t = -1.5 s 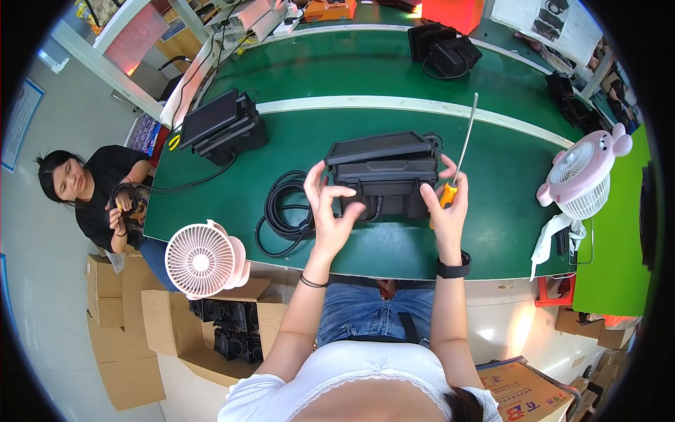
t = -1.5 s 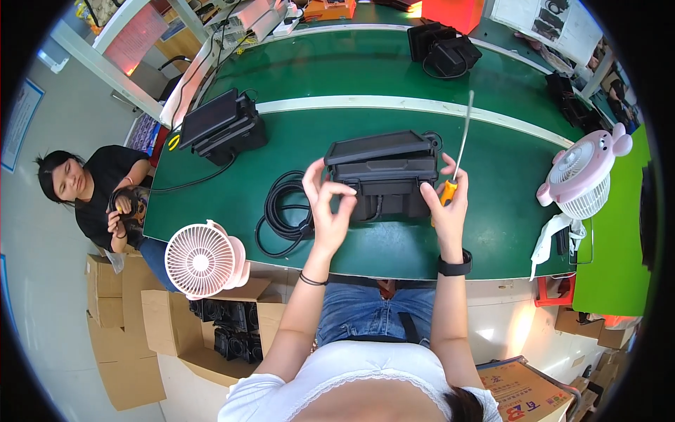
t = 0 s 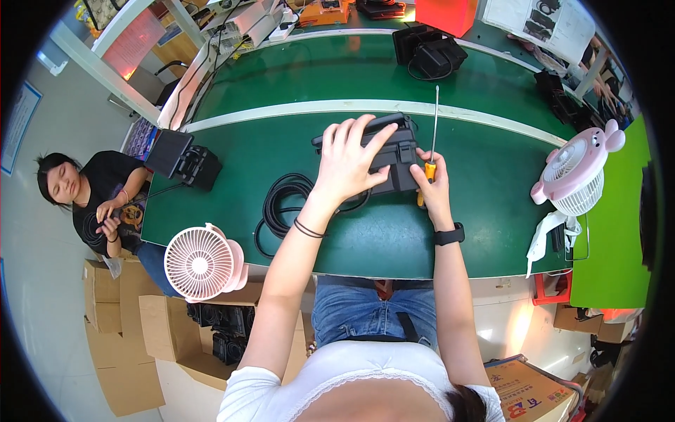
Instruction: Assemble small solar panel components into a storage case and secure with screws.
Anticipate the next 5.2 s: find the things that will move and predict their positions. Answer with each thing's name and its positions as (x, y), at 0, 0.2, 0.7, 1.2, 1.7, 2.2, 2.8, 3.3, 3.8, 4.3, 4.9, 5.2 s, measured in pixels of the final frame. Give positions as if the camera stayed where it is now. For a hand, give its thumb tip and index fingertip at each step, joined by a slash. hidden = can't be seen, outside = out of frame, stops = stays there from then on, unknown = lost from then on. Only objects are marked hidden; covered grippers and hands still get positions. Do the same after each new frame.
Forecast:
black solar panel case: (371, 156) (363, 147) (353, 145) (349, 143) (347, 144) (349, 147) (346, 145) (348, 145) (356, 145) (375, 157) (379, 157) (385, 158)
orange-handled screwdriver: (432, 154) (445, 155) (405, 208) (392, 205) (393, 206) (387, 222) (376, 223) (370, 228) (419, 218) (455, 193) (458, 199) (458, 199)
white cloth: (547, 234) (547, 234) (547, 234) (547, 234) (547, 234) (547, 234) (547, 234) (547, 234) (547, 234) (547, 234) (552, 225) (529, 212)
left hand: (383, 166)/(391, 126) (368, 139)/(363, 115) (328, 136)/(334, 126) (322, 136)/(328, 125) (321, 138)/(327, 126) (322, 140)/(330, 127) (319, 142)/(326, 127) (318, 142)/(327, 127) (330, 139)/(337, 125) (363, 150)/(373, 138) (358, 148)/(367, 137) (366, 147)/(377, 137)
right hand: (411, 166)/(423, 157) (430, 169)/(437, 165) (411, 223)/(416, 207) (403, 224)/(402, 209) (401, 225)/(402, 208) (397, 235)/(384, 225) (381, 243)/(384, 225) (377, 239)/(367, 234) (429, 233)/(412, 228) (456, 216)/(462, 195) (529, 240)/(532, 237) (501, 207)/(506, 203)

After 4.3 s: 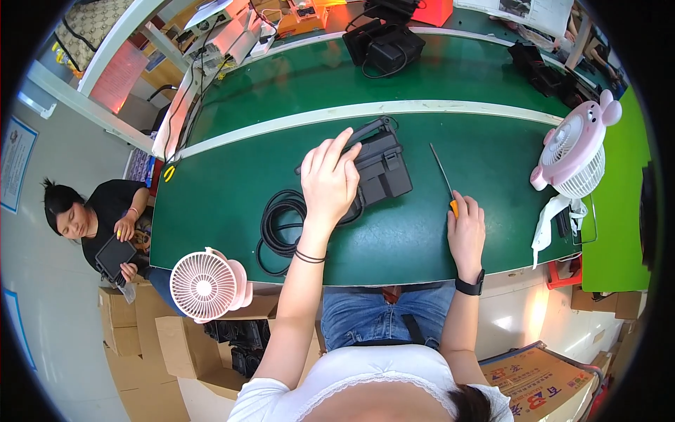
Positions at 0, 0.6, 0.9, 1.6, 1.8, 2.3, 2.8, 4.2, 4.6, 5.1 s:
white cloth: (553, 216) (556, 210) (526, 204) (435, 189) (431, 188) (440, 192) (434, 185) (439, 191) stops
left hand: (347, 160)/(356, 146) (341, 159)/(351, 146) (349, 157)/(360, 145) (346, 150)/(356, 142) (345, 147)/(353, 139) (344, 147)/(354, 139) (344, 149)/(353, 140) (344, 144)/(353, 137) (343, 145)/(354, 137) (345, 150)/(355, 142)
right hand: (454, 212)/(458, 191) (533, 228)/(536, 225) (498, 200)/(503, 196) (376, 197)/(371, 187) (374, 212)/(366, 198) (386, 207)/(388, 192) (381, 199)/(370, 182) (380, 208)/(369, 185) (377, 198)/(369, 181) (382, 209)/(370, 190)

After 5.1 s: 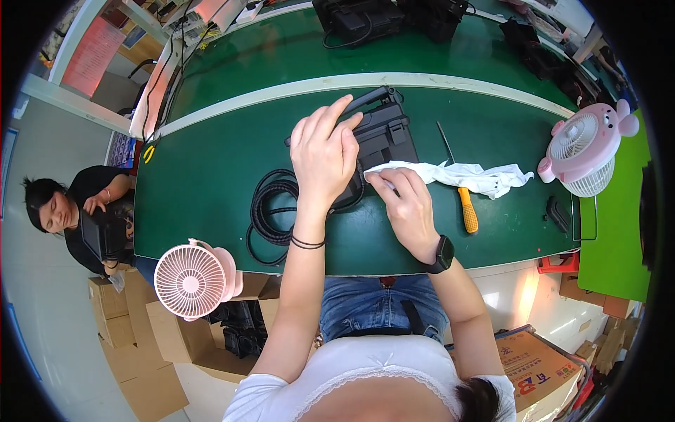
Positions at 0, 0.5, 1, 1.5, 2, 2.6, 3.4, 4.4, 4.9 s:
black solar panel case: (363, 136) (368, 138) (368, 139) (368, 140) (368, 141) (362, 159) (368, 201) (199, 135) (171, 151)
white cloth: (451, 175) (456, 175) (456, 181) (445, 176) (450, 179) (533, 189) stops
right hand: (386, 193)/(373, 172) (388, 210)/(378, 195) (419, 185)/(406, 168) (375, 185)/(367, 165) (382, 196)/(379, 184) (590, 186)/(596, 179) (447, 191)/(447, 179) (463, 184)/(461, 179) (470, 192)/(469, 176)

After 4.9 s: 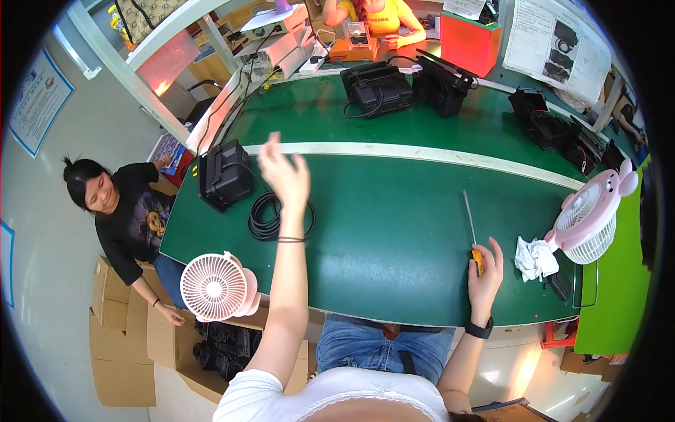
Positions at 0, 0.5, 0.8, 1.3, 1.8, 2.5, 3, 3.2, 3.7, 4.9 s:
orange-handled screwdriver: (474, 241) (483, 229) (483, 229) (492, 230) (504, 231) (478, 243) (480, 259) (480, 262) (477, 258) (472, 208)
black solar panel case: (377, 89) (377, 89) (377, 89) (384, 151) (395, 290) (415, 261) (417, 264) (415, 264) (412, 263) (402, 266)
coiled black cable: hidden hidden hidden hidden (395, 256) (409, 258) (410, 276) (368, 256) (291, 226) (291, 226)
left hand: (295, 154)/(274, 133) (376, 150)/(357, 117) (375, 141)/(360, 116) (394, 200)/(387, 201) (381, 292)/(363, 255) (395, 307)/(384, 285) (395, 279)/(411, 252) (347, 258)/(328, 234) (365, 332)/(379, 328) (382, 316)/(392, 303)
right hand: (476, 262)/(477, 247) (477, 257)/(479, 253) (477, 254)/(481, 247) (493, 245)/(504, 233) (499, 240)/(507, 226) (455, 259)/(473, 238) (452, 284)/(471, 260) (452, 284)/(472, 262) (454, 280)/(475, 258) (451, 228)/(469, 210)

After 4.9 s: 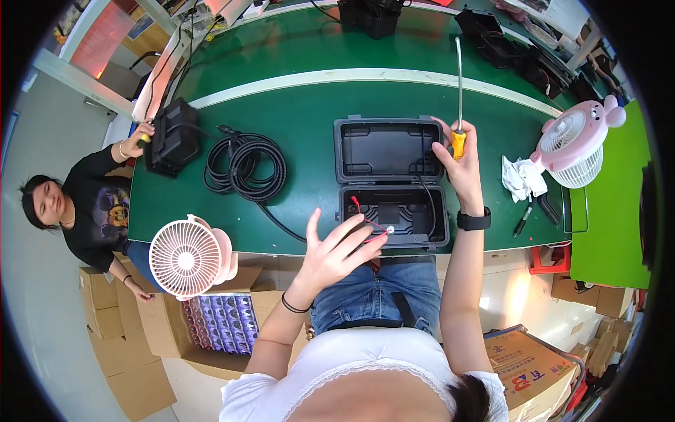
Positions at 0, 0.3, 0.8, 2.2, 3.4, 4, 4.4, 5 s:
orange-handled screwdriver: (460, 118) (485, 125) (476, 129) (441, 184) (443, 193) (442, 171) (444, 176) (442, 178)
black solar panel case: (391, 186) (386, 174) (377, 158) (372, 170) stops
left hand: (374, 250)/(383, 233) (370, 239)/(359, 216) (362, 211)/(340, 195) (353, 196)/(315, 165) (319, 187)/(315, 175) (335, 176)/(307, 147) (336, 179)/(318, 160) (338, 177)/(325, 161)
right hand: (433, 146)/(450, 127) (438, 145)/(468, 133) (429, 156)/(460, 140) (398, 201)/(432, 188) (401, 208)/(430, 196) (402, 192)/(434, 176) (403, 193)/(434, 178) (402, 194)/(432, 181)

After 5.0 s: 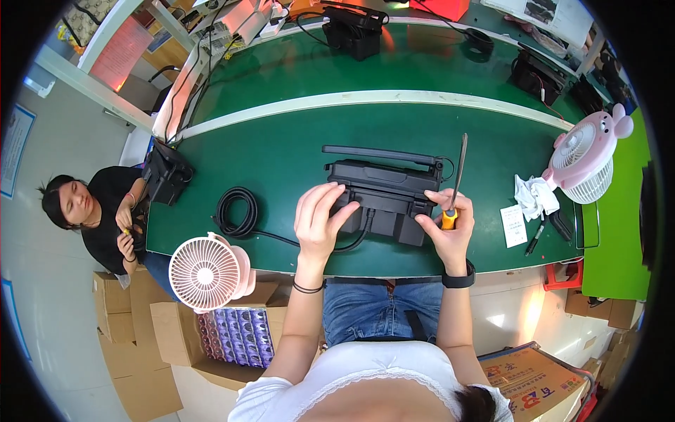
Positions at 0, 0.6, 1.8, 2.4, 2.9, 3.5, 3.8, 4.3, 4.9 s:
orange-handled screwdriver: (454, 200) (452, 198) (439, 181) (441, 194) (389, 221) (383, 227) (383, 235) (373, 239) (368, 243)
black solar panel case: (382, 195) (376, 190) (375, 189) (347, 172) (329, 162) stops
left hand: (353, 200)/(341, 186) (343, 191)/(314, 154) (339, 201)/(316, 165) (323, 196)/(284, 179) (318, 189)/(273, 180) (320, 193)/(275, 179) (322, 195)/(274, 181) unknown
right hand: (415, 217)/(444, 204) (414, 210)/(443, 204) (406, 203)/(434, 187) (427, 218)/(442, 199) (401, 240)/(401, 223) (395, 247)/(393, 228) (392, 253)/(379, 243) (382, 260)/(380, 244) (371, 262)/(363, 254)

